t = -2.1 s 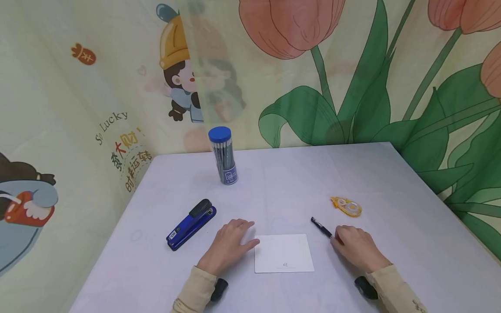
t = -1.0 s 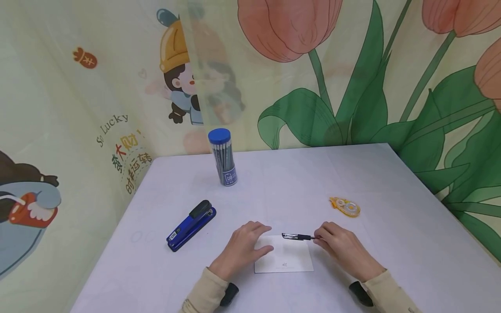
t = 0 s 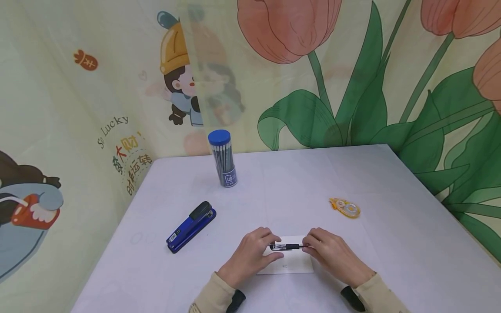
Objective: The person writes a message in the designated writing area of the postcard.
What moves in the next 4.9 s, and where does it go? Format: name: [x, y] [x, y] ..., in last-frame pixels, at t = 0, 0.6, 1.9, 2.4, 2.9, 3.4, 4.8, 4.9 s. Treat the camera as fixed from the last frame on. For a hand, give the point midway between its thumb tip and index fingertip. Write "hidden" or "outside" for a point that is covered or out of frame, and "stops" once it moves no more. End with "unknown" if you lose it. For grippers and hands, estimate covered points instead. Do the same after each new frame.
right hand: [303, 250] [301, 252] [299, 251] [300, 249] [303, 246] [303, 244] [291, 246] [292, 245]

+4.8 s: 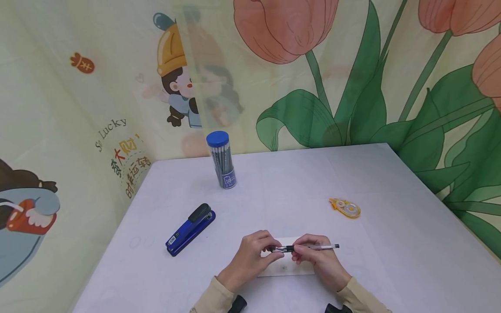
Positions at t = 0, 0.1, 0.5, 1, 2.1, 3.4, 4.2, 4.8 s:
clear pen cap with black clip: [278, 250] [278, 249] [275, 247] [273, 245] [248, 224] [239, 223] stops
left hand: [282, 253] [282, 253] [279, 251] [274, 248] [249, 226] [238, 227] [239, 230] [239, 231]

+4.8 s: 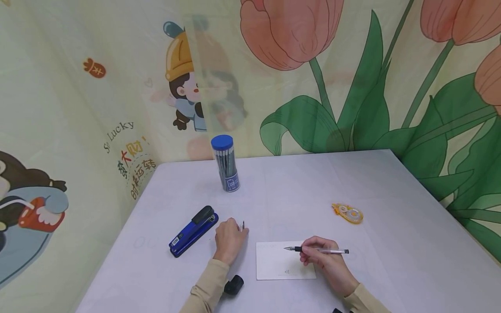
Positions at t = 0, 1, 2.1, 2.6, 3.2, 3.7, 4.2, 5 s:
black gel pen: [317, 250] [317, 249] hidden [317, 247] [315, 244] [312, 244] [304, 238] [294, 240]
left hand: [242, 233] [253, 244] [258, 261] [257, 262] [261, 263] [266, 262] stops

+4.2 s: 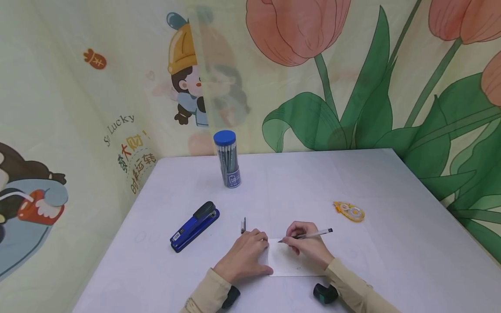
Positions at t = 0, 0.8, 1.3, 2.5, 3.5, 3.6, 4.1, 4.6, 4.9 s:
black gel pen: [306, 236] [295, 237] stops
right hand: [283, 239] [277, 244] stops

